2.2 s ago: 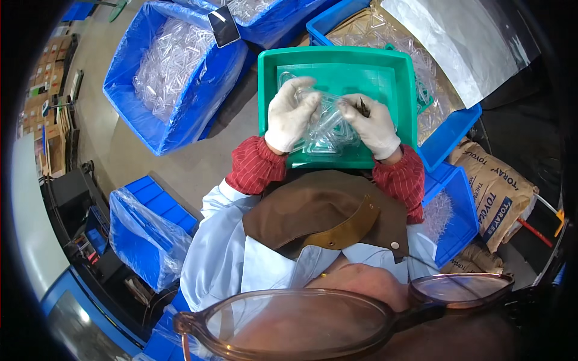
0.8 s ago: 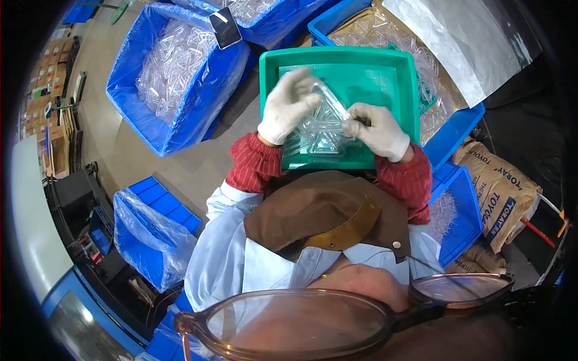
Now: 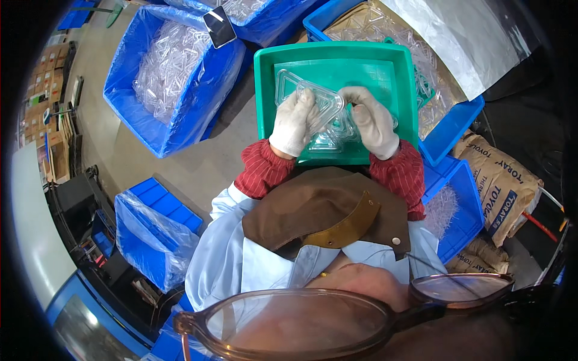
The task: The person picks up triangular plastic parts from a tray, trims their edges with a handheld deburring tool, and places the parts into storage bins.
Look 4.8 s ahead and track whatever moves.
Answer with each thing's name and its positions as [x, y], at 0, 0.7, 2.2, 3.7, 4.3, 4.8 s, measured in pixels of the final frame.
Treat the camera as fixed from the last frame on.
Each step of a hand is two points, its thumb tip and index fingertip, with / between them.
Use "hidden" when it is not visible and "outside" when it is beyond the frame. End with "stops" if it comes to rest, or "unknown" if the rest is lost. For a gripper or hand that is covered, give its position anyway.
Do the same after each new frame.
black deburring tool: [352, 105] [358, 94] [360, 98] [336, 101] [325, 97] [358, 83]
clear triangular plastic part: [321, 106] [331, 95] [319, 97] [308, 79] [303, 76] [310, 91]
left hand: [305, 90]/[317, 99] [316, 93]/[324, 93] [305, 108]/[311, 113] [286, 92]/[283, 80] [290, 94]/[290, 87] [303, 100]/[302, 88]
right hand: [355, 106]/[341, 100] [338, 94]/[336, 92] [340, 95]/[340, 105] [319, 102]/[322, 104] [307, 98]/[311, 101] [331, 84]/[339, 74]

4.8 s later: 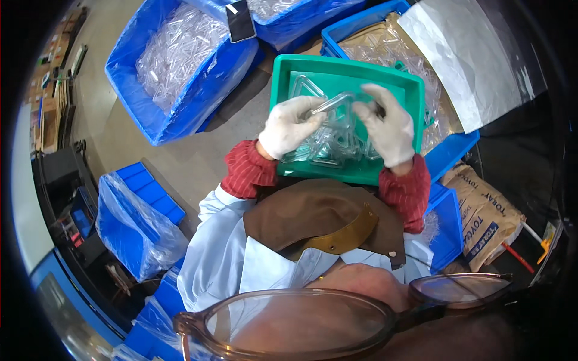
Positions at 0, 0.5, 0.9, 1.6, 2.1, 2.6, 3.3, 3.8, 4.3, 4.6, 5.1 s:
black deburring tool: [377, 110] [364, 121] [357, 130] [364, 104] [386, 99] [390, 125] [371, 131] [360, 135] [373, 123] [380, 117] [392, 107]
clear triangular plastic part: [329, 108] [320, 108] [324, 113] [324, 151] hidden hidden hidden hidden hidden hidden hidden
clear triangular plastic part: [304, 90] [304, 90] [304, 90] [305, 93] [364, 74] [333, 98] [325, 111] [331, 121] [330, 113] [264, 89] hidden
clear triangular plastic part: hidden hidden hidden hidden hidden hidden hidden hidden hidden [322, 114] [358, 94]
left hand: [321, 116]/[321, 103] [302, 93]/[312, 106] [308, 98]/[315, 117] [319, 131]/[322, 139] [285, 5]/[300, 14] [323, 95]/[328, 99] [313, 96]/[317, 100] [321, 102]/[329, 115] [319, 107]/[325, 112] [243, 90]/[255, 95] [290, 98]/[302, 98]
right hand: [353, 107]/[360, 98] [362, 122]/[350, 113] [352, 136]/[342, 126] [314, 96]/[324, 87] [366, 91]/[370, 85] [372, 115]/[372, 107] [353, 125]/[350, 117] [355, 139]/[347, 130] [350, 116]/[350, 114] [330, 104]/[336, 99] [375, 101]/[377, 99]

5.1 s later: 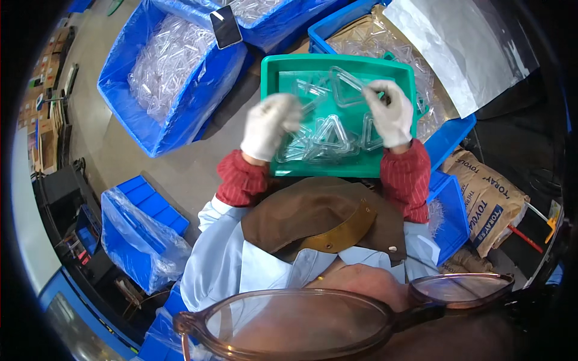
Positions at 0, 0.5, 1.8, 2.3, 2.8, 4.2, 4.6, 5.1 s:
black deburring tool: [384, 97] [378, 118] [355, 128] [358, 107] [351, 98] [391, 104] [461, 176] [371, 134]
clear triangular plastic part: [349, 88] [326, 103] [326, 117] [323, 102] [291, 109] hidden hidden hidden
clear triangular plastic part: [311, 94] [311, 94] [311, 94] [311, 94] [311, 94] [315, 84] [312, 103] [334, 120]
left hand: [281, 98]/[293, 97] [309, 96]/[316, 95] [310, 99]/[313, 118] [313, 119]/[314, 119] [279, 123]/[283, 124] [313, 87]/[306, 80] [299, 96]/[303, 99] [318, 102]/[325, 109]
right hand: [366, 93]/[368, 91] [355, 113]/[360, 109] [351, 128]/[346, 123] [340, 103]/[341, 110] [324, 95]/[328, 89] [374, 93]/[378, 90] [452, 171]/[461, 164] [371, 137]/[366, 129]

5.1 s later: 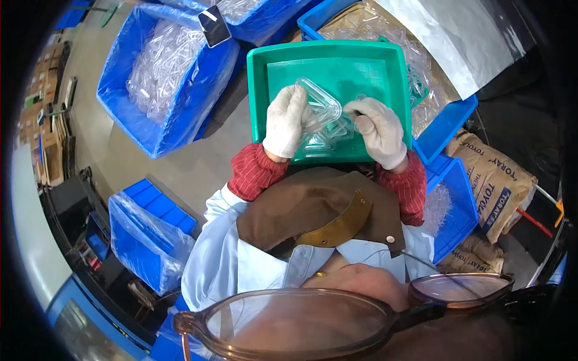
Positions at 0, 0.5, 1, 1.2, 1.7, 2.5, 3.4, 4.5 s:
black deburring tool: [356, 114] [345, 116] [350, 110] [347, 84] [357, 96] [360, 107] [337, 109] [352, 99]
clear triangular plastic part: [318, 105] [316, 107] [312, 99] [295, 92] hidden hidden hidden hidden
clear triangular plastic part: hidden hidden hidden hidden [321, 85] [311, 95] [309, 99] [314, 102]
left hand: [299, 89]/[309, 95] [301, 91]/[309, 98] [300, 94]/[307, 97] [276, 100]/[279, 100] [254, 83]/[257, 74] [299, 82]/[305, 89] [291, 86]/[302, 96] [299, 97]/[311, 102]
right hand: [355, 117]/[351, 110] [335, 121]/[333, 111] [333, 106]/[333, 104] [326, 85]/[329, 88] [329, 95]/[337, 99] [336, 96]/[334, 100] [326, 115]/[326, 103] [329, 94]/[332, 95]

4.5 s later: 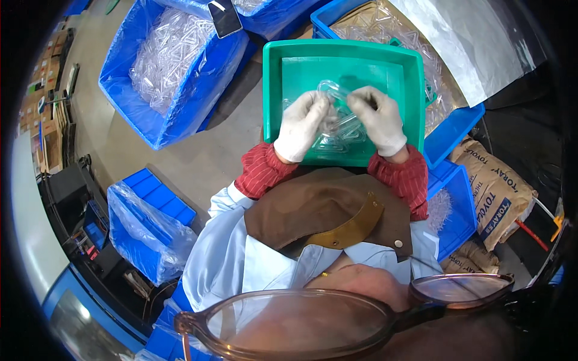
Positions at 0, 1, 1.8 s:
black deburring tool: [371, 104] [398, 108] [384, 108]
clear triangular plastic part: hidden [354, 86] [336, 93]
left hand: [318, 97]/[328, 103] [302, 36]/[299, 28] [318, 87]/[316, 76]
right hand: [349, 97]/[350, 98] [382, 83]/[378, 88] [362, 91]/[360, 93]

